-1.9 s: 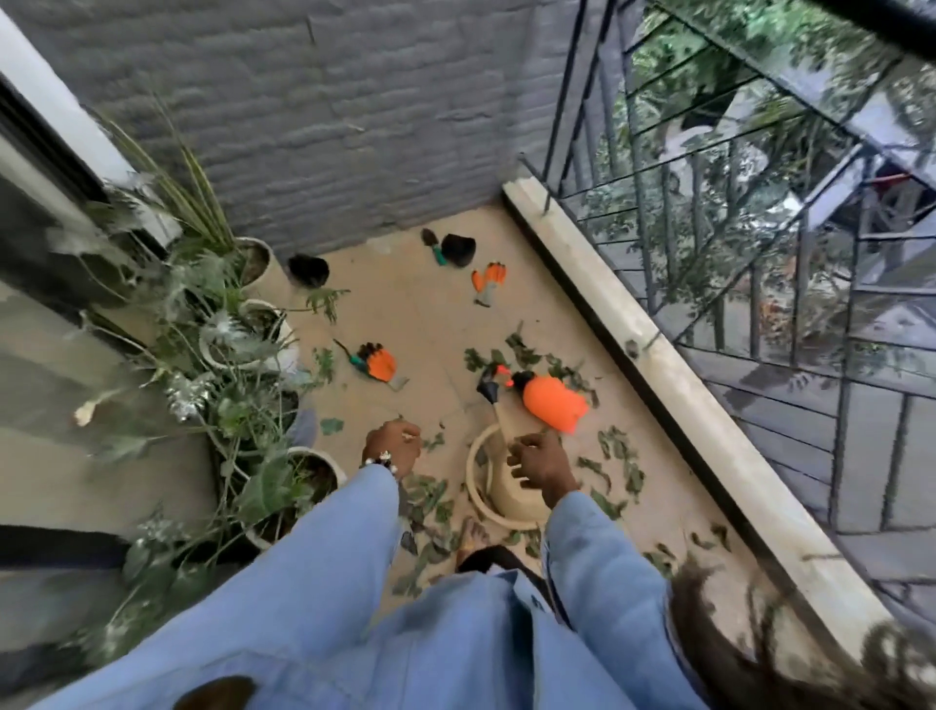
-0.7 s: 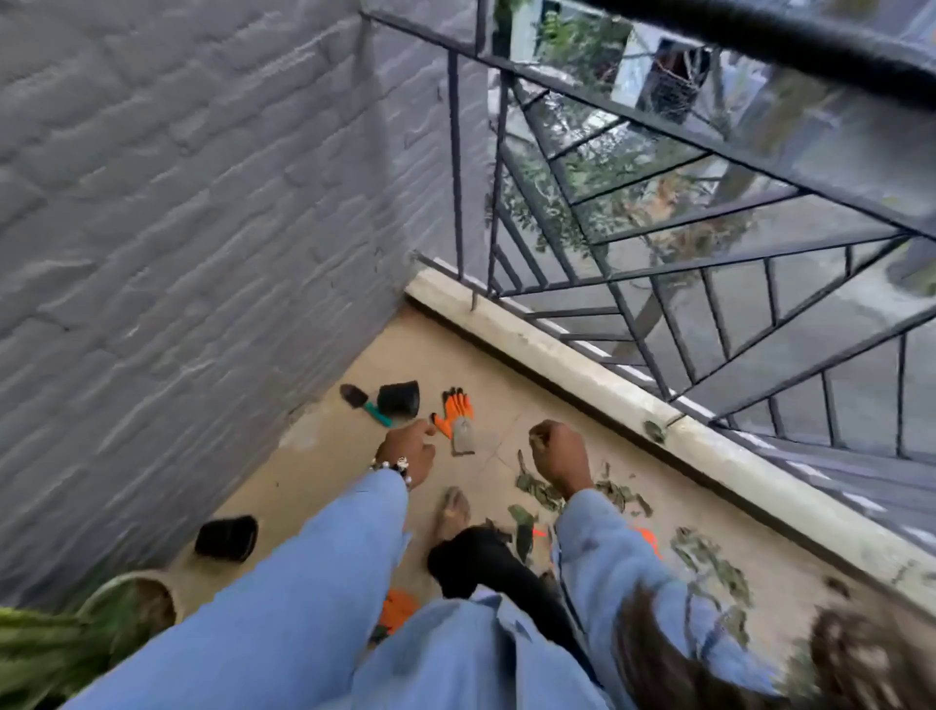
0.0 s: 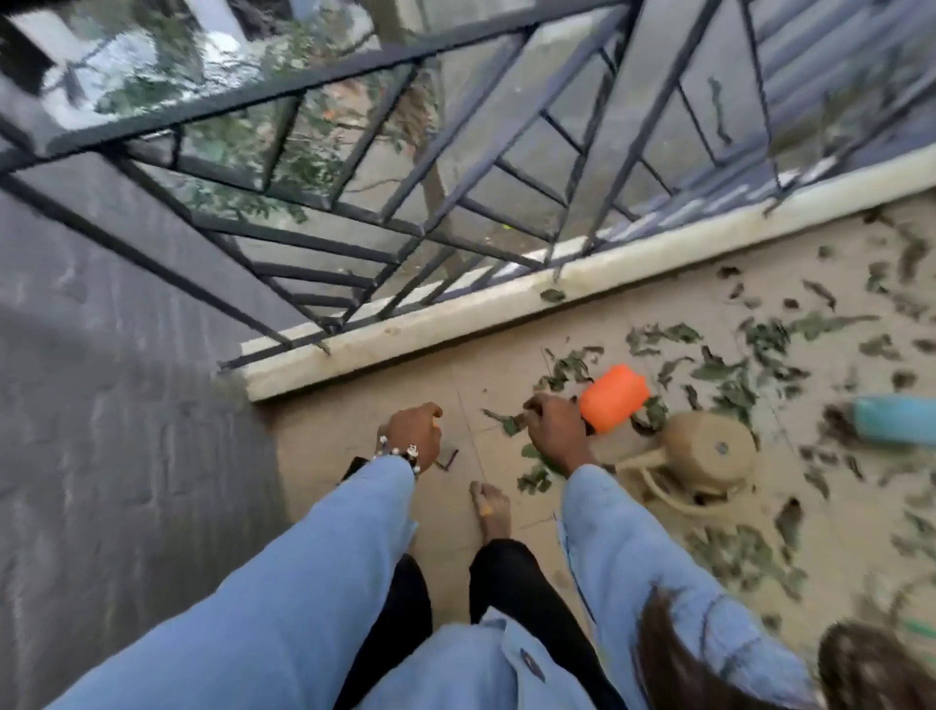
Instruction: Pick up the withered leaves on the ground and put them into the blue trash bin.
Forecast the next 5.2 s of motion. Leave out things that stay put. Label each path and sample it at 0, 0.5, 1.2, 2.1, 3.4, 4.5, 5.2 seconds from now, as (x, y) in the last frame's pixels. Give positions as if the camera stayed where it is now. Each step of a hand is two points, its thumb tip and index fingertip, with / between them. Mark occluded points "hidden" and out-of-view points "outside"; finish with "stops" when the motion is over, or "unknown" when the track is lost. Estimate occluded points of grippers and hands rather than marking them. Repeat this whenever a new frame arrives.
bunch of withered green leaves: (535, 477) (535, 477) (538, 475) (503, 481) (508, 461) (496, 458) (485, 454)
left hand: (432, 424)/(437, 408) (452, 459)/(462, 447) (511, 472)/(515, 468) (508, 465)/(505, 472) (502, 453)/(509, 465) (486, 455)/(489, 461) (482, 431)/(497, 447)
right hand: (530, 413)/(528, 410) (532, 512)/(531, 508) (520, 486)/(527, 479) (510, 485)/(505, 478) (494, 471)/(488, 466) (505, 452)/(502, 451) (488, 460)/(481, 445)

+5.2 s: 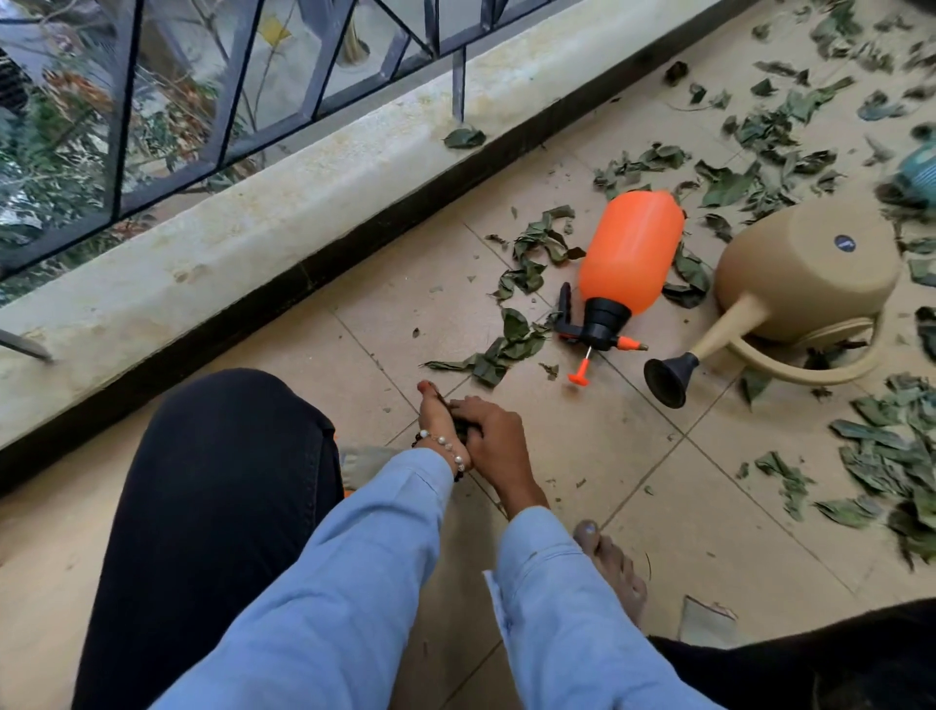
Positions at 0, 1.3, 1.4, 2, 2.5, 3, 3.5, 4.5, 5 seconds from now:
bunch of withered green leaves: (459, 425) (433, 439) (439, 443) (400, 433) (455, 410) (453, 373) (450, 387) (461, 388) (442, 397)
left hand: (435, 382)/(476, 399) (415, 402)/(426, 422) (424, 395)/(434, 424) (415, 436)/(419, 441) (447, 335)/(477, 385) (459, 318)/(463, 340) (443, 371)/(453, 357) (462, 347)/(466, 371) (445, 337)/(441, 369)
right hand: (472, 425)/(445, 404) (440, 419)/(435, 399) (451, 436)/(429, 425) (458, 495)/(456, 477) (489, 374)/(499, 361) (459, 359)/(449, 344) (520, 359)/(521, 350) (521, 360)/(519, 357) (549, 363)/(543, 344)

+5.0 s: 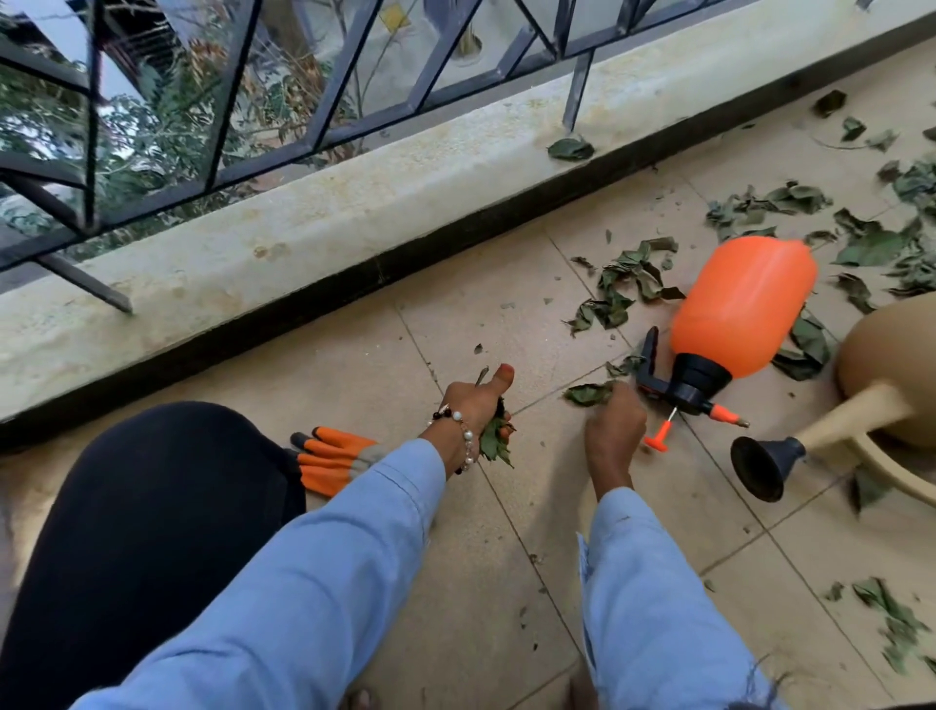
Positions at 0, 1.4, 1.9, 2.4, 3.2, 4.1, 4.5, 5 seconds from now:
bunch of withered green leaves: (494, 432) (484, 426) (488, 422) (461, 343) (404, 376) (472, 366) stops
left hand: (511, 366)/(499, 401) (490, 366)/(494, 393) (487, 354)/(494, 385) (473, 282)/(456, 306) (422, 340)/(420, 330) (483, 331)/(487, 333) stops
right hand: (619, 414)/(615, 390) (602, 389)/(602, 367) (559, 389)/(564, 376) (491, 312)/(501, 287) (482, 361)/(478, 357) (572, 335)/(568, 319) (596, 318)/(604, 306) (613, 304)/(617, 288)

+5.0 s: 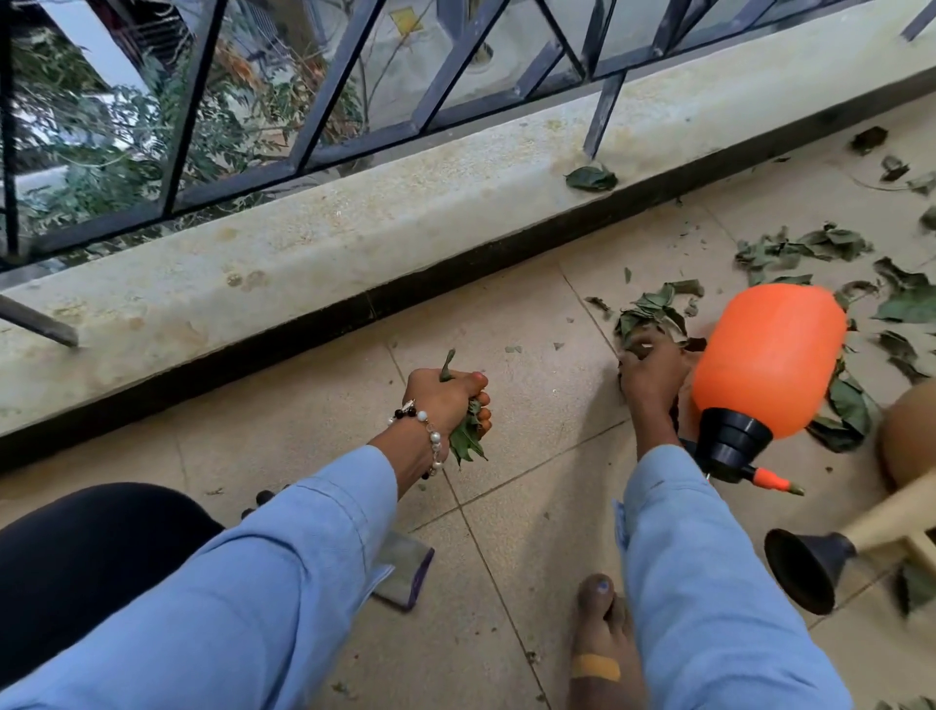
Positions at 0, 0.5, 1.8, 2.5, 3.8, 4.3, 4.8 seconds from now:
bunch of withered green leaves: (467, 429) (471, 423) (476, 406) (453, 405) (473, 412) (483, 413) (452, 419)
left hand: (483, 383)/(488, 391) (481, 357)/(490, 384) (484, 365)/(491, 375) (459, 371)/(453, 353) (478, 317)/(496, 378) (505, 378)/(491, 390) (460, 398)/(459, 380)
right hand: (633, 355)/(637, 336) (571, 376)/(574, 365) (494, 389)/(498, 367) (554, 317)/(559, 289) (477, 401)/(481, 384) (584, 364)/(581, 354) (619, 338)/(623, 341)

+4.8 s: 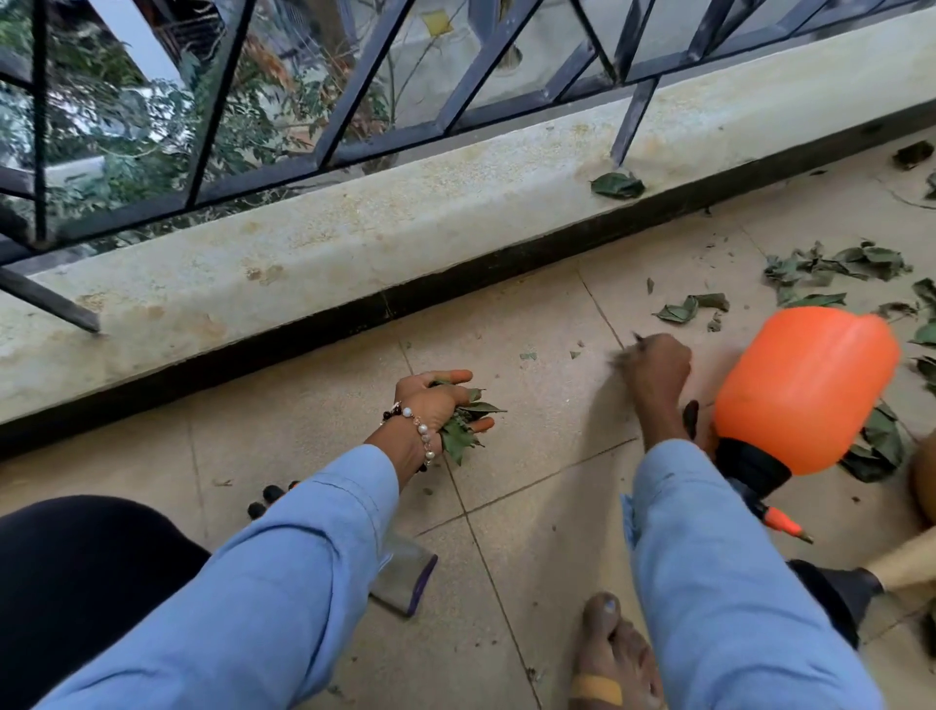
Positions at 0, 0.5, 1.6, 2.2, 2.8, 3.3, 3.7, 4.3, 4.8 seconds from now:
bunch of withered green leaves: (464, 425) (456, 425) hidden hidden hidden hidden hidden hidden outside
right hand: (640, 350)/(644, 354) (555, 374)/(550, 370) unknown

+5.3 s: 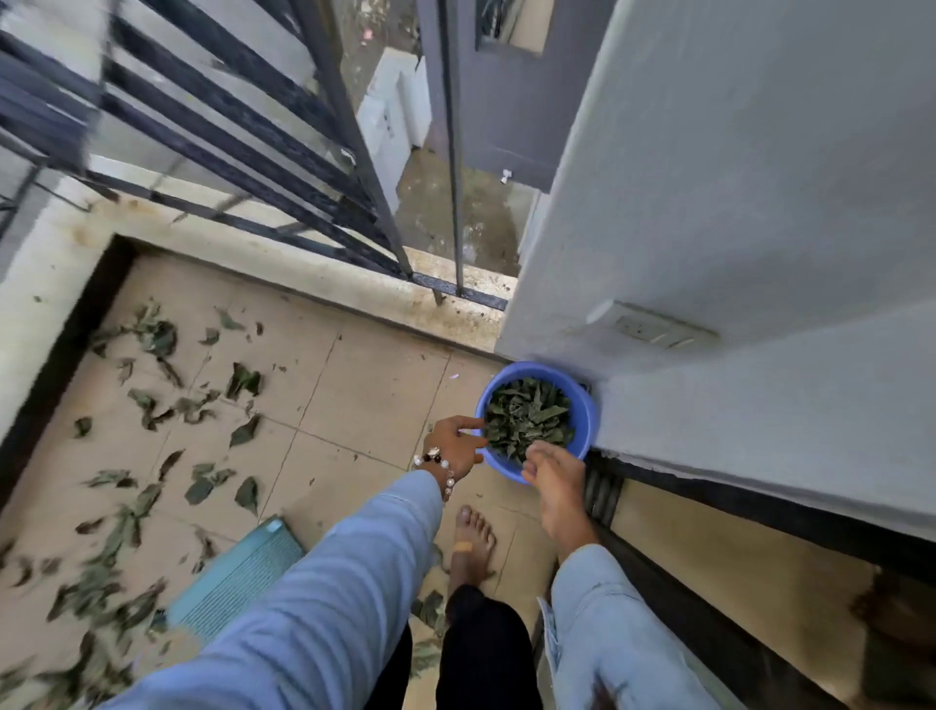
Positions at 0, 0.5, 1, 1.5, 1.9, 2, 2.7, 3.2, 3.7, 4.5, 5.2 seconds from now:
left hand: (460, 450)/(476, 435) (139, 648)/(185, 601) outside outside outside outside outside unknown
right hand: (528, 456)/(523, 452) (306, 520)/(278, 546) outside outside outside outside outside outside outside outside outside

